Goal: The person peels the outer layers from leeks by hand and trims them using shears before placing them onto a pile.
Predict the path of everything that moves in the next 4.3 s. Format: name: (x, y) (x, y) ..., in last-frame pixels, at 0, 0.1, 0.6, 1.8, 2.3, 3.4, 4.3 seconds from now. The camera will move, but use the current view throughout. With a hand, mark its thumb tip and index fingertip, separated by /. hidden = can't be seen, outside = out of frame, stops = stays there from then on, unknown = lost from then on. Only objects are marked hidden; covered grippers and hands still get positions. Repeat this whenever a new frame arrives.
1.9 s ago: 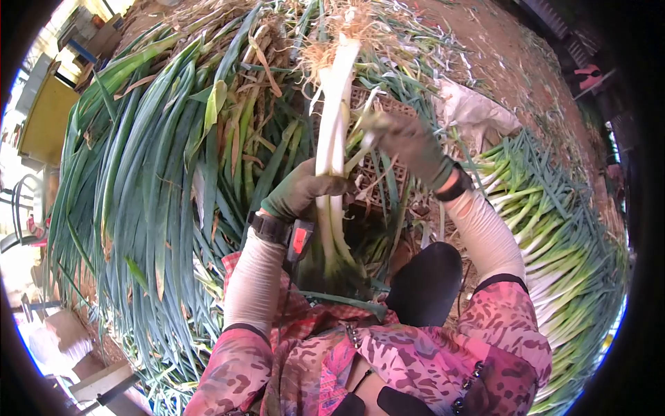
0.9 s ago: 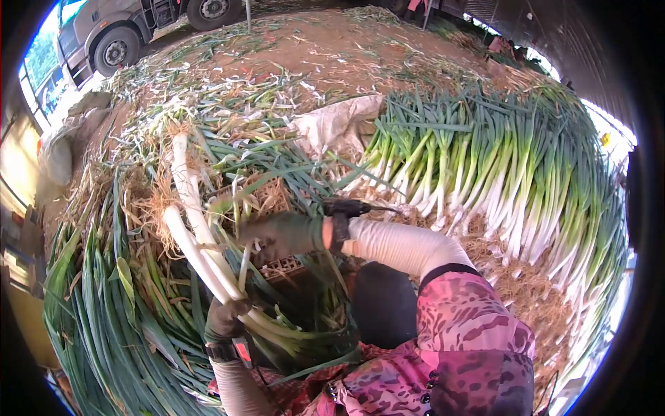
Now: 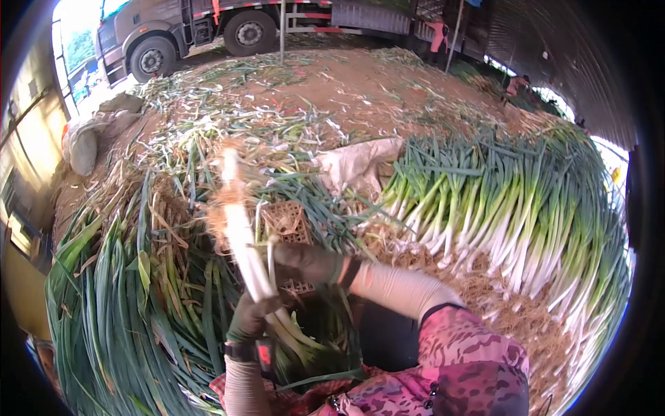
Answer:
bunch of leeks: (261, 286) (258, 279) (248, 273) (357, 282) (467, 253) (559, 168) (546, 230)
left hand: (270, 302)/(273, 288) (272, 295)/(273, 284) (268, 294)/(255, 276) (376, 331)/(379, 316) (457, 299)/(456, 269) (569, 176)/(590, 145) (334, 349)/(333, 340)
right hand: (281, 266)/(267, 259) (251, 266)/(245, 253) (243, 280)/(240, 272) (349, 302)/(332, 298) (455, 277)/(450, 264) (554, 185)/(552, 176) (546, 219)/(546, 218)

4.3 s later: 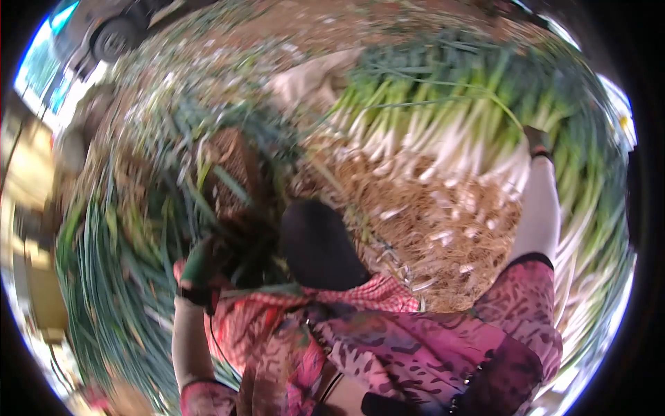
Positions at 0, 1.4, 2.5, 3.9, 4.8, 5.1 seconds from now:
pair of leeks: hidden hidden hidden (166, 231) (132, 274) (147, 243)
left hand: (228, 257)/(231, 249) (286, 312)/(287, 313) (289, 256)/(286, 257) (159, 222)/(155, 209) (87, 247)/(87, 236) (125, 212)/(123, 194)
right hand: (523, 127)/(525, 127) (353, 265)/(352, 260) (309, 213)/(310, 204) (176, 242)/(157, 227) (204, 124)/(209, 121) (168, 221)/(167, 208)

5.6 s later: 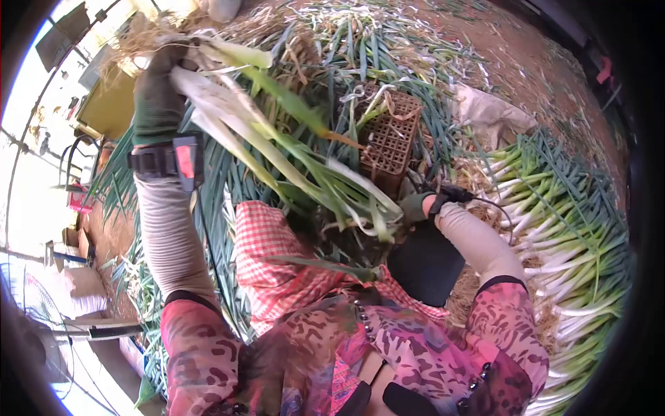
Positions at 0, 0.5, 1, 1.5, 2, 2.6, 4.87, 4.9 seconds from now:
pair of leeks: (255, 140) (276, 150) (259, 164) (237, 165) (274, 157) (267, 159) (351, 186) (347, 185)
left hand: (176, 52)/(189, 44) (253, 89)/(263, 70) (229, 103)/(237, 86) (183, 103)/(197, 87) (232, 99)/(264, 80) (235, 95)/(245, 71) (354, 205)/(337, 193) (352, 206)/(336, 193)
right hand: (400, 222)/(400, 217) (322, 71)/(301, 59) (297, 33)/(304, 32) (362, 16)/(357, 20) (308, 95)/(300, 94) (343, 61)/(345, 61) (519, 30)/(514, 26) (529, 28)/(523, 24)

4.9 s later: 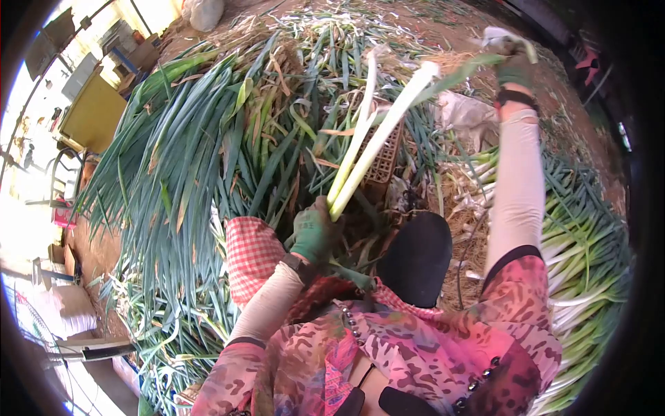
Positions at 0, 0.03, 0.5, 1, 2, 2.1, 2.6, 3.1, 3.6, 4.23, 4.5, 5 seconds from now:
pair of leeks: (341, 198) (337, 197) (349, 192) (318, 168) (328, 169) (327, 169) (303, 153) (303, 148) (203, 134) (223, 121) (199, 73) (301, 108)
green and white outer leek leaf: (483, 60) (494, 63) (407, 129) (376, 114) (349, 154) (348, 153) (345, 182) (349, 178) (438, 162) (379, 96) hidden hidden
left hand: (345, 217)/(327, 205) (343, 218)/(326, 206) (359, 204)/(344, 187) (330, 181)/(332, 169) (342, 184)/(344, 181) (334, 177)/(338, 173) (311, 135)/(331, 117) (319, 127)/(324, 118) (188, 100)/(193, 93) (205, 84)/(214, 76) (180, 17)/(190, 20) (304, 70)/(300, 61)
right hand: (505, 37)/(500, 33) (515, 35)/(509, 31) (383, 101)/(382, 84) (378, 131)/(368, 123) (339, 162)/(337, 150) (341, 161)/(340, 145) (337, 190)/(326, 177) (339, 178)/(329, 168) (463, 142)/(455, 143) (427, 117)/(420, 102) (315, 252)/(305, 239) (339, 164)/(336, 147)

